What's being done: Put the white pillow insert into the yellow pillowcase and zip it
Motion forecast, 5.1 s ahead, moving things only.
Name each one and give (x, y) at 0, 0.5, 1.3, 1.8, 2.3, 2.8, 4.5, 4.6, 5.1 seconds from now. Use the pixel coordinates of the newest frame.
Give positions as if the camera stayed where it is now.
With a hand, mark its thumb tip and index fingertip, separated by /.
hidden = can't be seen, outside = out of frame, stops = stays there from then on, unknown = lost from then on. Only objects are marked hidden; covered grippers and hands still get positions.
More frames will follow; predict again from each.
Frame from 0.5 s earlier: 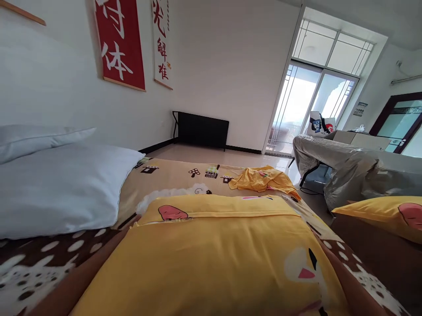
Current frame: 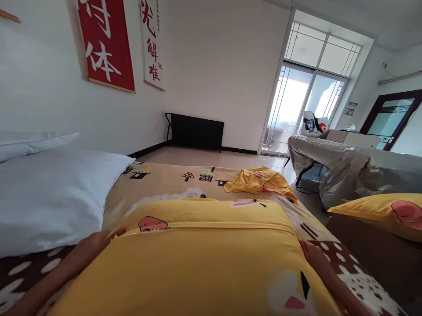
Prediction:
yellow pillow in rabbit-print pillowcase: (204, 262) (208, 254) (207, 257) (211, 267) (205, 271) (205, 276) (205, 253) (206, 254) (209, 252)
right hand: (304, 240)/(301, 250) (230, 199)/(231, 200) (266, 207)/(266, 210) (252, 201)/(253, 199) (253, 219)/(253, 210) (290, 231)/(287, 223) (298, 227)/(300, 231) (283, 223)/(285, 215) (280, 253)/(279, 231)

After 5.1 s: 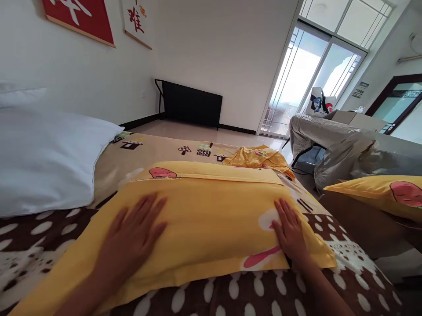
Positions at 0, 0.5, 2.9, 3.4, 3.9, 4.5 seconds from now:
yellow pillow in rabbit-print pillowcase: (208, 219) (204, 222) hidden (212, 203) (222, 250) (205, 242)
left hand: (159, 225)/(163, 200) (83, 272)/(107, 234) unknown
right hand: (277, 222)/(278, 203) (308, 241)/(304, 226) unknown

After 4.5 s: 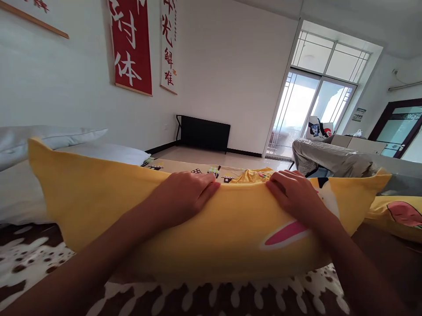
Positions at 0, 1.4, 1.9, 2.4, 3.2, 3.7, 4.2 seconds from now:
yellow pillow in rabbit-print pillowcase: (214, 226) (213, 215) (232, 114) (218, 236) (217, 231) stops
left hand: (219, 184)/(204, 196) (147, 176)/(135, 192) unknown
right hand: (270, 180)/(272, 187) (310, 187)/(309, 202) (394, 119)/(361, 129) (282, 228)/(289, 235) (269, 210)/(270, 201) (280, 215)/(281, 207) (278, 214)/(279, 206)

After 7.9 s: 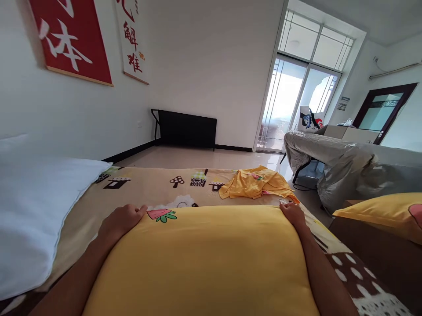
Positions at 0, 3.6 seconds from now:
yellow pillow in rabbit-print pillowcase: (208, 262) outside
left hand: (150, 203)/(139, 221) outside
right hand: (281, 203)/(283, 212) outside/(329, 293)

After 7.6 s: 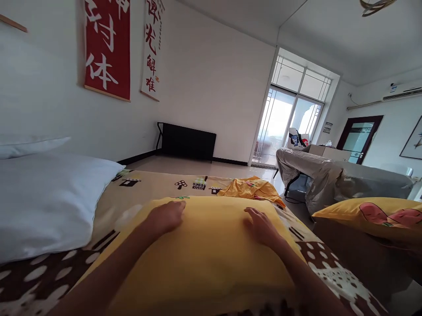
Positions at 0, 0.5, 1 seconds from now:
yellow pillow in rabbit-print pillowcase: (208, 250) (208, 231) (207, 228)
right hand: (246, 219)/(243, 211) (242, 200)/(242, 207) (265, 199)/(264, 205)

